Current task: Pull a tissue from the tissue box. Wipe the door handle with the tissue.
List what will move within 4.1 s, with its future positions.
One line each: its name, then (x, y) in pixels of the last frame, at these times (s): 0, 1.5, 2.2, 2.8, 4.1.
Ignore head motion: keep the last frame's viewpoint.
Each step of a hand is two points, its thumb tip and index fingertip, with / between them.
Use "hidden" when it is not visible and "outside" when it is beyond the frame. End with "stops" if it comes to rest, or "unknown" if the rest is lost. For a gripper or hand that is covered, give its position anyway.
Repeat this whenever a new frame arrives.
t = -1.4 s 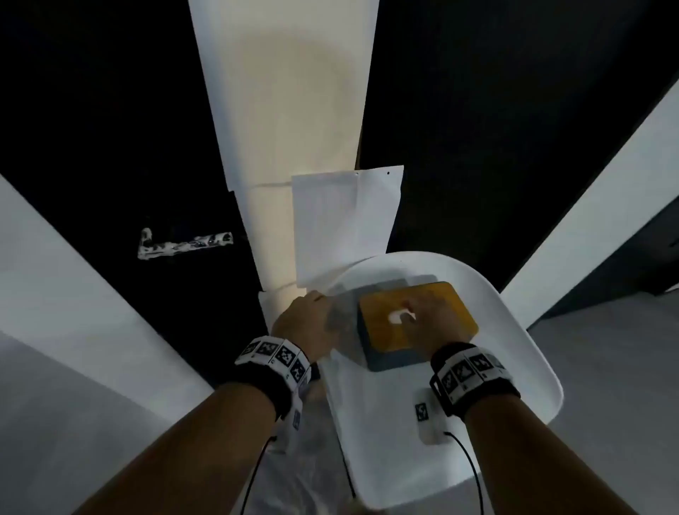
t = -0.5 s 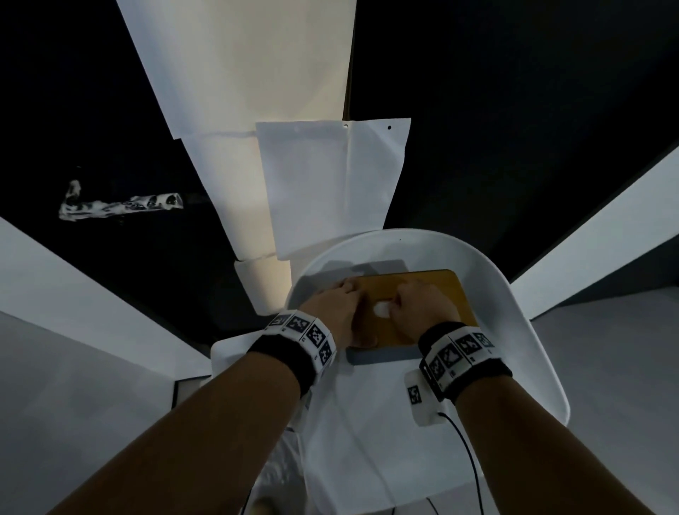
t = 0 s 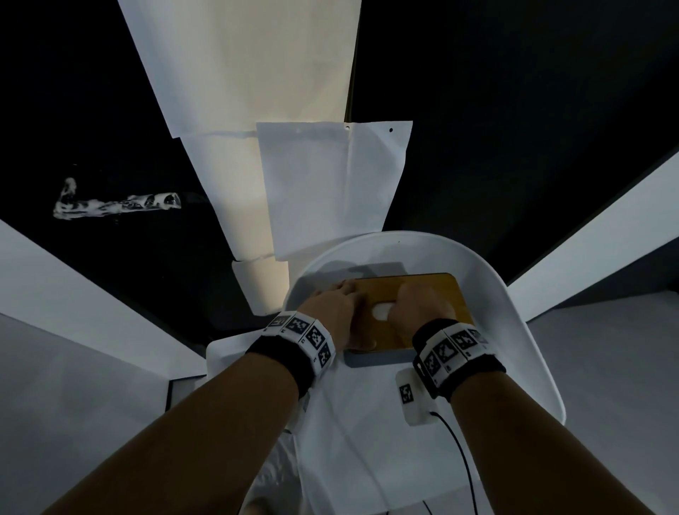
white tissue: (383, 311) (385, 303) (354, 296) (267, 278) (103, 246)
left hand: (373, 345)/(364, 291) (370, 286)/(363, 292) (314, 300)/(328, 298) (236, 274)/(227, 302) (69, 231)/(75, 223)
right hand: (392, 302)/(403, 313) (393, 277)/(392, 278) (383, 288)/(367, 283) (293, 261)/(276, 258) (129, 224)/(133, 226)

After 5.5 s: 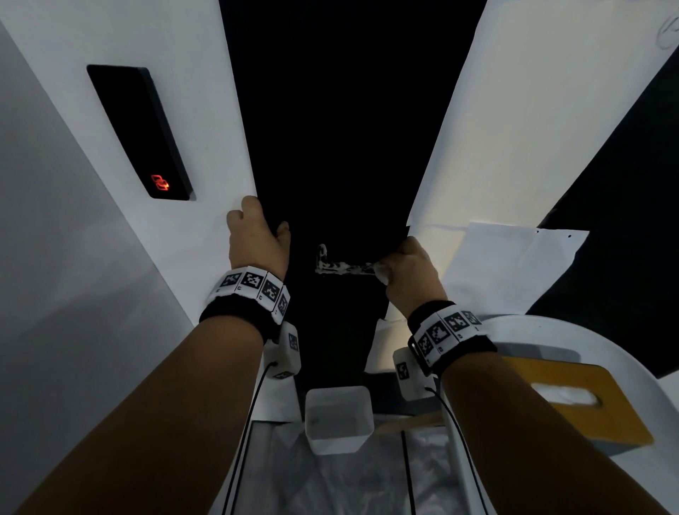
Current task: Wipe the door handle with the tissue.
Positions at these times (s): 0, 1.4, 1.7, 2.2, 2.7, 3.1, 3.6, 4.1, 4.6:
white tissue: (382, 273) (373, 265) (377, 265) (393, 268) (395, 268) (387, 265) (396, 275) (388, 262) (375, 270)
right hand: (386, 270)/(379, 270) (387, 269)/(372, 265) (392, 267)/(383, 265) (403, 265)/(397, 266) (409, 265)/(401, 263) (405, 272)/(389, 263) (408, 277)/(397, 270) (404, 263)/(390, 249) (388, 269)/(375, 269)

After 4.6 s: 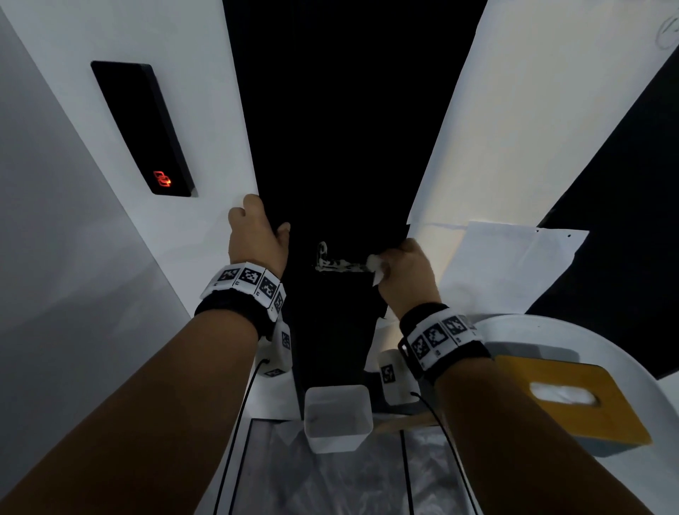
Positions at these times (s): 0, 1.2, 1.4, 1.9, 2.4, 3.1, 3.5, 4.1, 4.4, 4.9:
white tissue: (376, 268) (384, 274) (386, 269) (378, 268) (373, 264) (360, 270) (358, 272) (360, 268) (357, 267) (348, 280)
right hand: (388, 267)/(375, 267) (395, 276)/(392, 279) (400, 266)/(390, 256) (388, 265)/(382, 261) (384, 270)/(376, 264) (367, 269)/(360, 270) (367, 274)/(357, 273) (373, 269)/(360, 263) (368, 272)/(351, 266) (365, 287)/(348, 284)

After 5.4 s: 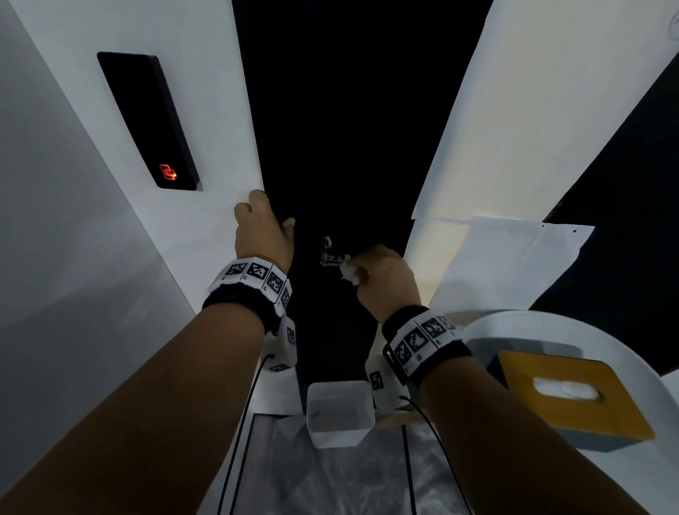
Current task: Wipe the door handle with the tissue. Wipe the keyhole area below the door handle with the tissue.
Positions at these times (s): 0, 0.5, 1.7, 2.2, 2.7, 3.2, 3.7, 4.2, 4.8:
white tissue: (350, 272) (359, 256) (361, 271) (373, 276) (362, 262) (346, 256) (341, 253) (338, 247) (335, 258)
left hand: (287, 220)/(267, 207) (288, 220)/(267, 207) (288, 220)/(267, 206) (288, 219)/(265, 205) (287, 220)/(266, 211) (314, 244)/(310, 244) (322, 257)/(313, 259) (312, 256)/(312, 236) (323, 247)/(319, 253)
right hand: (365, 273)/(351, 267) (375, 258)/(362, 253) (363, 277)/(360, 281) (380, 272)/(373, 273) (374, 263)/(364, 256) (358, 250)/(354, 245) (364, 242)/(358, 242) (363, 229)/(357, 231) (350, 226)/(342, 230)

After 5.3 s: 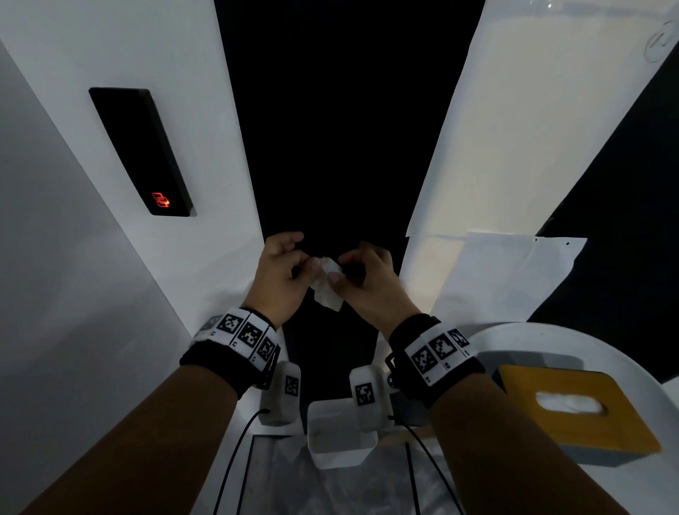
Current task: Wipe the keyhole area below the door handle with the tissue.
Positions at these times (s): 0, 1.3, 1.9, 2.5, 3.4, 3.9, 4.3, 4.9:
white tissue: (328, 284) (348, 305) (363, 286) (356, 286) (361, 284) (353, 282) stops
left hand: (312, 262)/(312, 269) (335, 295)/(332, 291) (347, 283)/(345, 287) (341, 292)/(348, 282) (348, 288)/(346, 294) (346, 283)/(344, 281) (335, 284)/(343, 278) (340, 277)/(337, 276)
right hand: (330, 275)/(342, 260) (365, 286)/(359, 286) (387, 267)/(375, 265) (396, 281)/(386, 280) stops

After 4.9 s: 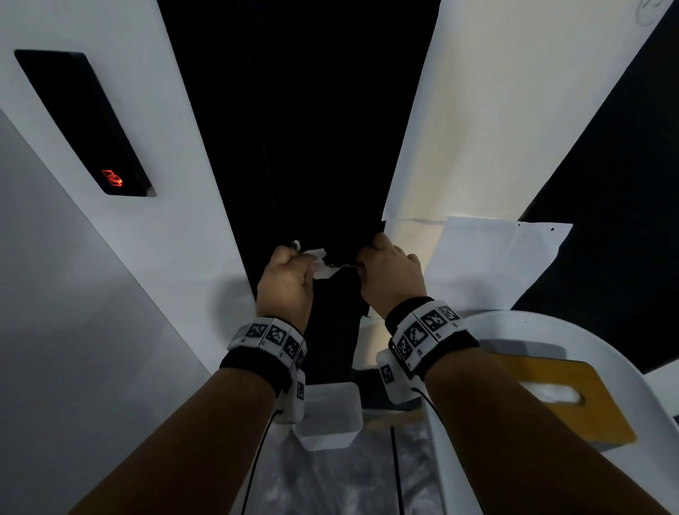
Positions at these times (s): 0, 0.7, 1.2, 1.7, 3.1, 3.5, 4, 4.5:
white tissue: (321, 264) (323, 291) (310, 271) (299, 275) (304, 259) (306, 254) (317, 254) (284, 263)
left hand: (311, 263)/(310, 261) (319, 303)/(325, 304) (314, 278)/(310, 265) (299, 275)/(294, 276) (292, 258)/(293, 253) (296, 257)/(297, 255) (310, 257)/(307, 259) (277, 268)/(278, 273)

